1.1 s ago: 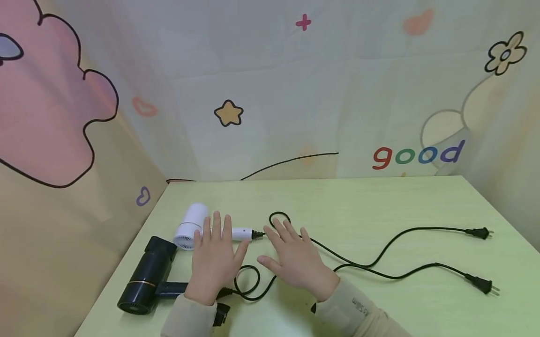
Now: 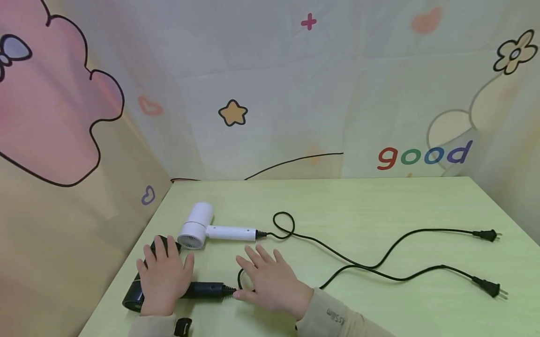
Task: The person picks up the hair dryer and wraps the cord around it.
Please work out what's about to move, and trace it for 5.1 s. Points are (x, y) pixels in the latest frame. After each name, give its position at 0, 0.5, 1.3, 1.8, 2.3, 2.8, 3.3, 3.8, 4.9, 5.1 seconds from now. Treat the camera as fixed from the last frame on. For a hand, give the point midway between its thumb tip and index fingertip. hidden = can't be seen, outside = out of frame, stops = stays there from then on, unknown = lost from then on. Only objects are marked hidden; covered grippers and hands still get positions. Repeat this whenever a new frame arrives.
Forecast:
black hair dryer with cord: (186, 290) (186, 290) (172, 288) (177, 287) (201, 266) (243, 236) (271, 224) (280, 220) (274, 212) (274, 213)
left hand: (189, 241) (175, 250) (169, 258) (173, 256) (196, 236) (235, 213) (256, 201) (265, 197) (258, 191) (258, 192)
right hand: (241, 268) (241, 280) (252, 274) (262, 264) (283, 234) (314, 208) (336, 201) (331, 214) (312, 247) (314, 247)

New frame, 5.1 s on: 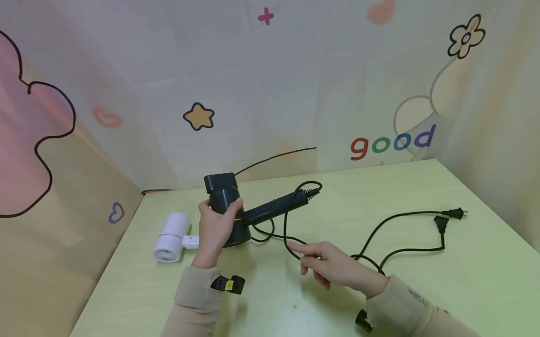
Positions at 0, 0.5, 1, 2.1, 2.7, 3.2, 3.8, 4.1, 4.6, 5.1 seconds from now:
black hair dryer with cord: (247, 217) (247, 220) (242, 230) (245, 242) (246, 232) (244, 224) (241, 219) stops
left hand: (231, 197) (231, 196) (232, 202) (243, 208) (239, 200) (234, 195) (230, 191) stops
right hand: (293, 247) (302, 251) (309, 240) (318, 201) (314, 203) (311, 224) (307, 239) (304, 241) (304, 243) (307, 236)

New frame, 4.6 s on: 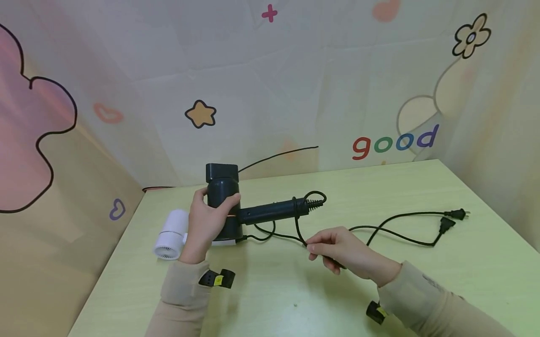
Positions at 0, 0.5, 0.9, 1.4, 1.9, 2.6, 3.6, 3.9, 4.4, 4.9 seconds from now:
black hair dryer with cord: (240, 216) (241, 220) (240, 224) (240, 229) (237, 240) (245, 249) (247, 243) (246, 239) (243, 227) (239, 219)
left hand: (230, 189) (229, 192) (232, 195) (236, 199) (239, 206) (250, 211) (253, 207) (249, 202) (236, 193) (227, 188)
right hand: (305, 242) (308, 235) (313, 232) (318, 227) (318, 215) (327, 202) (330, 190) (328, 198) (329, 221) (320, 256)

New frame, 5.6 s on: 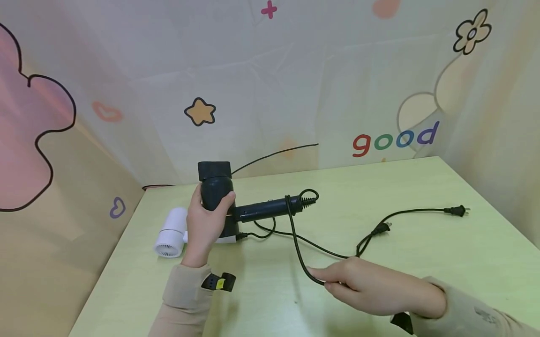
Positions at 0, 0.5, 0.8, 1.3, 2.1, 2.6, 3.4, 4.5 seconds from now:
black hair dryer with cord: (238, 213) (237, 214) (236, 214) (239, 215) (239, 224) (243, 230) (247, 235) (247, 234)
left hand: (226, 185) (225, 185) (224, 185) (226, 186) (234, 195) (239, 197) stops
right hand: (313, 271) (309, 271) (308, 263) (308, 244) (317, 224) (322, 209) (325, 194) (318, 185)

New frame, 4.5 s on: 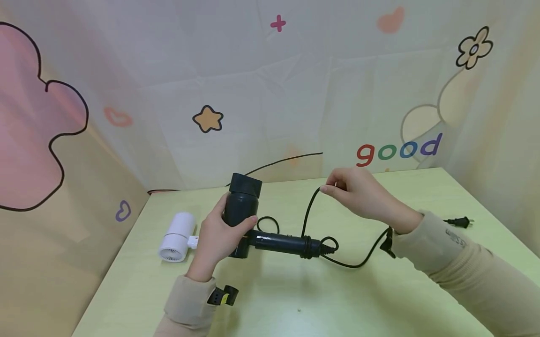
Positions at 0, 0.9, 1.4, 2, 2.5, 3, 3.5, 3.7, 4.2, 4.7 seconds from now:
black hair dryer with cord: (252, 239) (249, 231) (246, 225) (242, 220) (240, 216) (241, 219) (236, 218) (230, 216) (224, 215) (233, 222)
left hand: (248, 201) (240, 197) (235, 194) (229, 191) (226, 189) (228, 191) (221, 191) (216, 191) (210, 192) (221, 194)
right hand: (323, 192) (325, 222) (320, 240) (317, 259) (313, 266) (313, 252) (317, 247) (325, 248) (339, 251) (342, 236)

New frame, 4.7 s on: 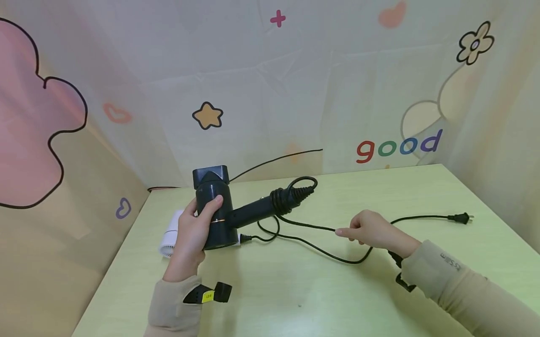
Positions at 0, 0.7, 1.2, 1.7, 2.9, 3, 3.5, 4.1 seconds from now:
black hair dryer with cord: (234, 219) (247, 236) (255, 243) (253, 243) (248, 229) (247, 228) (245, 221) (243, 217)
left hand: (221, 192) (243, 202) (253, 204) (254, 204) (238, 196) (237, 195) (233, 190) (230, 187)
right hand: (342, 233) (341, 214) (339, 194) (332, 177) (318, 204) (318, 209) (322, 235) (323, 266)

